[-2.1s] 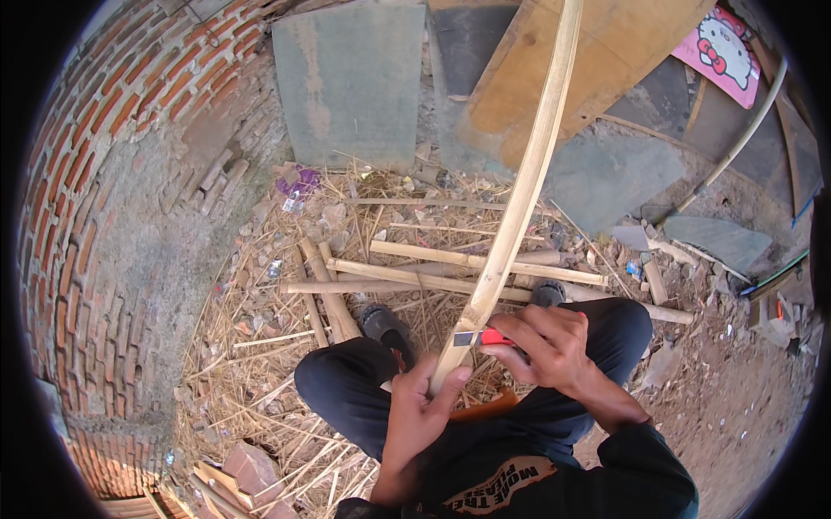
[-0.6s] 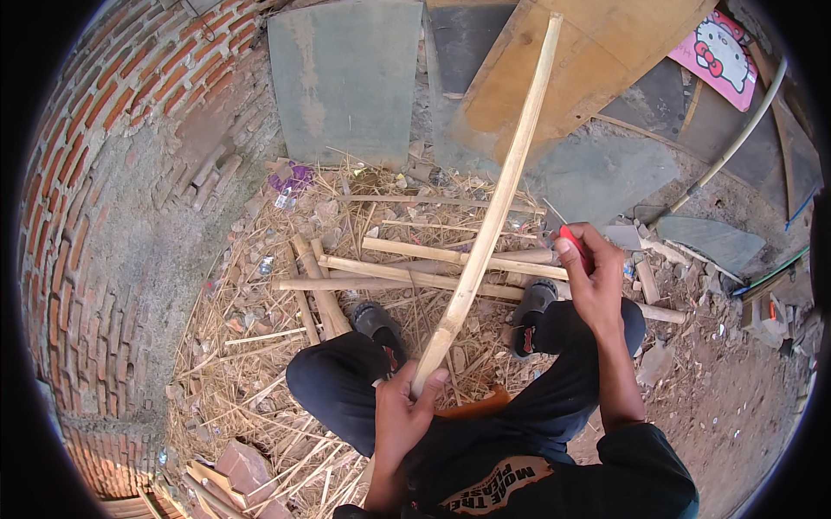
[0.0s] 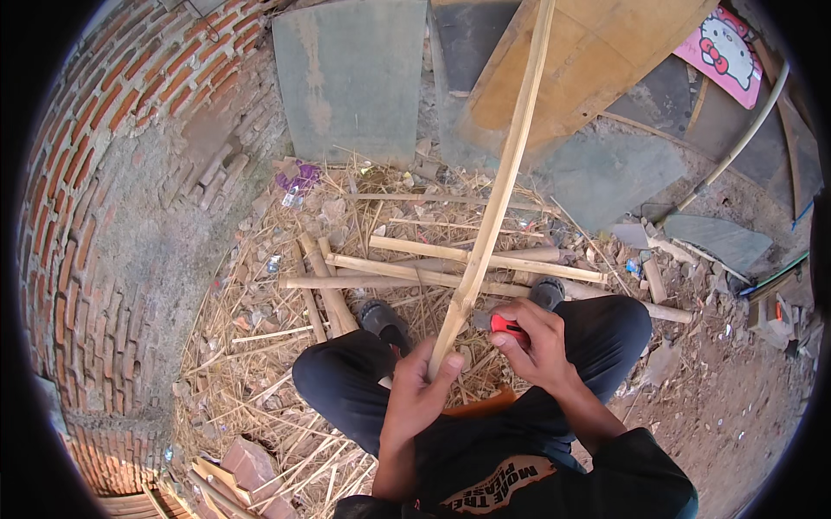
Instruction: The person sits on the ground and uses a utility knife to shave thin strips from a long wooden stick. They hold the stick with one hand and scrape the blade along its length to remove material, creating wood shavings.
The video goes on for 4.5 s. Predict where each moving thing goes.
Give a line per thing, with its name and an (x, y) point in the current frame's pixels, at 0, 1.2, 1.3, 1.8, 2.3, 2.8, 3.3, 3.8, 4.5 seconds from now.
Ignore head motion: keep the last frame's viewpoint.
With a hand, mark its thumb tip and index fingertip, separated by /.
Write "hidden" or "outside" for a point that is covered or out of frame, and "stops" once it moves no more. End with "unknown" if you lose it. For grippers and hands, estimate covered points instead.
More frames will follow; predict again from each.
long pale bamboo stick: (495, 211) (504, 210) (508, 209) (508, 210) (515, 212) (503, 209) (505, 209) (518, 204) (515, 204)
red utility knife: (505, 326) (479, 346) (483, 343) (494, 328) (591, 233) (522, 313) (551, 277) (537, 280) (520, 296)
right hand: (483, 338)/(492, 314) (469, 361)/(475, 333) (471, 357)/(479, 330) (483, 339)/(491, 312) (568, 247)/(571, 240) (477, 317)/(485, 308) (517, 287)/(513, 276) (500, 287)/(494, 278) (500, 314)/(509, 295)

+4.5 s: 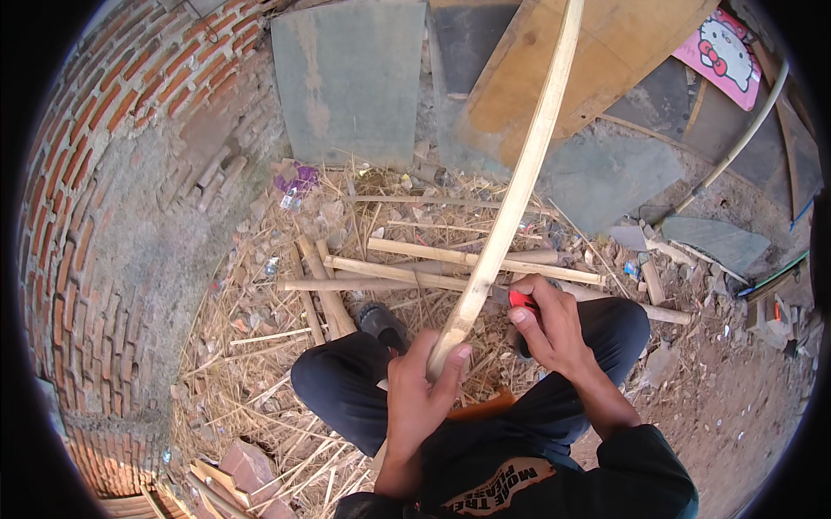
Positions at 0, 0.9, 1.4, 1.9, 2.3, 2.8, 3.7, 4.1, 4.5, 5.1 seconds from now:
long pale bamboo stick: (514, 208) (521, 209) (530, 212) (532, 218) (516, 211) (519, 213) (515, 220) (514, 222) (509, 229) (498, 249)
red utility knife: (519, 300) (495, 334) (501, 331) (541, 293) (491, 341) (494, 339) (503, 320) (509, 311) (518, 292) (554, 194)
left hand: (465, 346)/(455, 350) (465, 358)/(456, 361) (465, 369)/(454, 377) (463, 382)/(453, 386) (463, 365)/(454, 364) (462, 369)/(448, 373) (456, 385)/(441, 390) (453, 390)/(437, 396) (448, 400)/(434, 406) (436, 424)/(429, 426)
right hand: (500, 317)/(508, 298) (483, 347)/(490, 322) (498, 330)/(508, 307) (526, 303)/(535, 282) (480, 357)/(486, 329) (483, 352)/(490, 326) (493, 334)/(499, 310) (498, 323)/(504, 300) (510, 302)/(516, 279) (541, 203)/(545, 191)

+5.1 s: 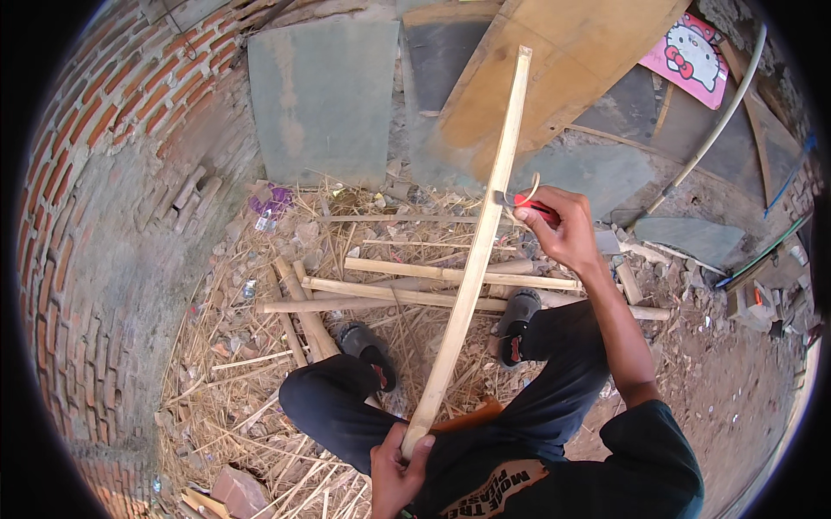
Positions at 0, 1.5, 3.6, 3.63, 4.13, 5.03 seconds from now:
long pale bamboo stick: (476, 259) (416, 224) (469, 225) (470, 225) (469, 225) (484, 232)
red utility knife: (528, 204) (515, 286) (463, 362) (463, 362) (463, 362) (503, 301)
left hand: (429, 434)/(422, 437) (400, 392)/(400, 399) (443, 379)/(434, 380) (444, 379)/(434, 381) (445, 380)/(432, 381) (447, 400)/(432, 410)
right hand: (517, 213)/(520, 201) (506, 306)/(508, 272) (455, 381)/(458, 350) (455, 380)/(458, 351) (455, 377)/(460, 348) (490, 315)/(498, 290)

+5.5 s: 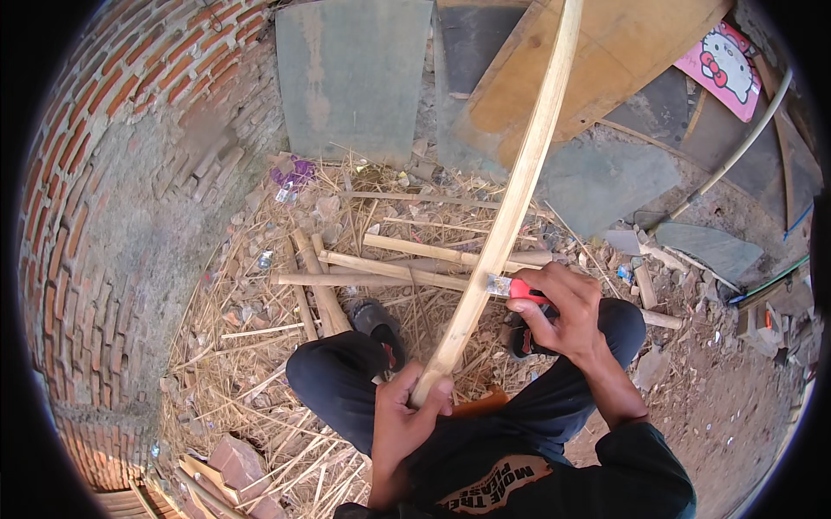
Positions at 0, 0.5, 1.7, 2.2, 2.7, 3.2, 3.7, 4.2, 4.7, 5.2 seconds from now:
long pale bamboo stick: (514, 208) (507, 212) (492, 228) (504, 230) (491, 222) (495, 218) (494, 220) (498, 235) (491, 238) (478, 240)
red utility knife: (522, 289) (520, 278) (555, 220) (545, 230) (500, 306) (479, 327) (486, 318) (514, 283) (516, 263) (513, 237)
left hand: (446, 374)/(442, 389) (440, 379)/(428, 399) (424, 391)/(424, 405) (445, 364)/(426, 345) (453, 345)/(446, 340) (456, 339)/(448, 335) (455, 341)/(442, 340) (453, 362)/(442, 364) (439, 375)/(429, 379) (432, 384)/(421, 385)
right hand: (506, 304)/(518, 277) (508, 292)/(519, 268) (536, 218)/(529, 215) (505, 244)/(506, 243) (491, 320)/(497, 295) (472, 343)/(479, 317) (476, 333)/(484, 310) (504, 297)/(514, 272) (507, 278)/(512, 257) (505, 252)/(508, 233)

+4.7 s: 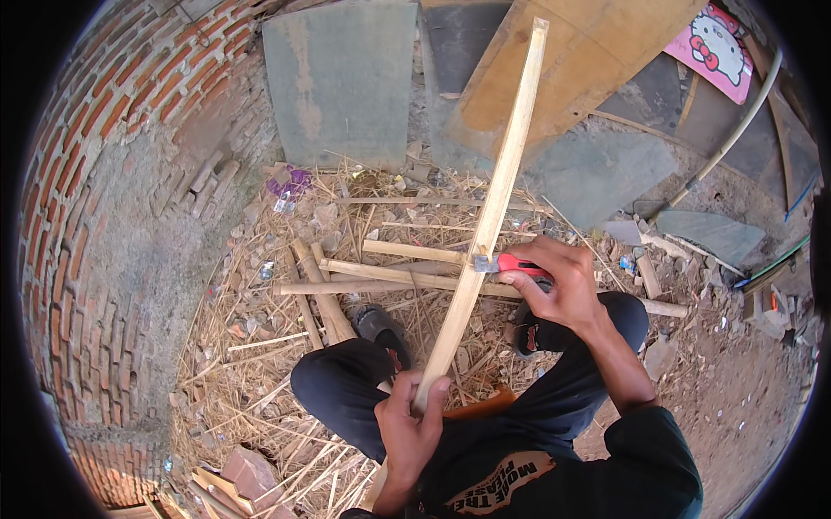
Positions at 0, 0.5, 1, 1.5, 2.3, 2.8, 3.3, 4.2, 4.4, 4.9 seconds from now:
long pale bamboo stick: (486, 239) (473, 242) (474, 255) (469, 273) (472, 224) (476, 223) (477, 236) (486, 252) (483, 259) (473, 275)
red utility knife: (512, 263) (507, 238) (522, 191) (584, 127) (471, 328) (469, 336) (496, 288) (532, 215) (537, 188) (564, 136)
left hand: (441, 379)/(432, 383) (435, 388)/(424, 390) (430, 403)/(422, 405) (423, 417)/(415, 421) (447, 364)/(437, 366) (454, 361)/(438, 361) (450, 375)/(438, 378) (446, 406)/(433, 409) (441, 413)/(427, 414) (432, 416)/(424, 422)
right hand: (503, 279)/(508, 257) (500, 253)/(502, 234) (513, 200)/(518, 185) (580, 127)/(580, 134) (464, 345)/(469, 318) (464, 351)/(467, 325) (489, 303)/(495, 278) (524, 223)/(528, 206) (528, 195)/(533, 184) (559, 141)/(560, 146)

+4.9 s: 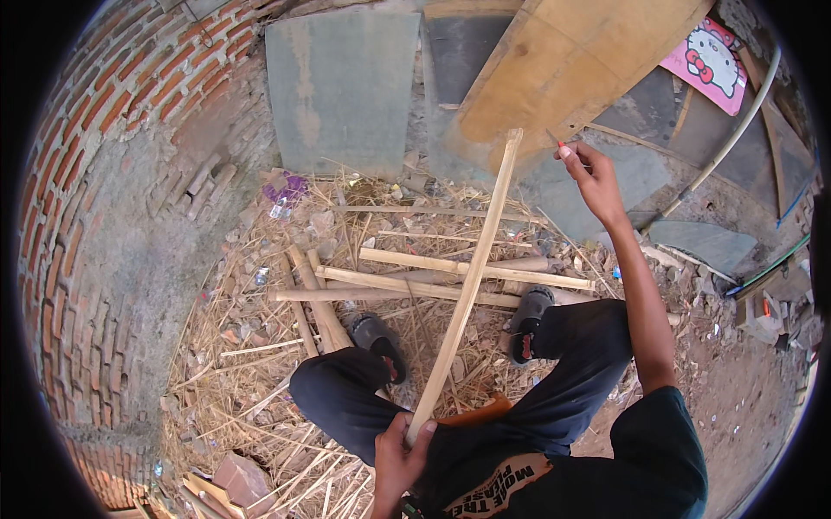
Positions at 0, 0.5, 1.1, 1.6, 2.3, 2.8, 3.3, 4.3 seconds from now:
long pale bamboo stick: (471, 283) (461, 241) (478, 237) (479, 236) (495, 253) (482, 236) (488, 236) (495, 240)
red utility knife: (562, 148) (503, 310) (470, 351) (473, 348) (568, 239) (477, 352) (475, 353) (478, 360)
left hand: (432, 423)/(423, 428) (429, 376)/(433, 389) (454, 362)/(444, 361) (457, 359)/(443, 360) (460, 398)/(446, 399) (454, 367)/(442, 366) (453, 364)/(444, 368) (456, 368)/(443, 381)
right hand: (557, 153)/(557, 158) (493, 321)/(497, 301) (466, 366)/(469, 340) (467, 360)/(471, 334) (555, 244)/(558, 240) (470, 366)/(474, 342) stops

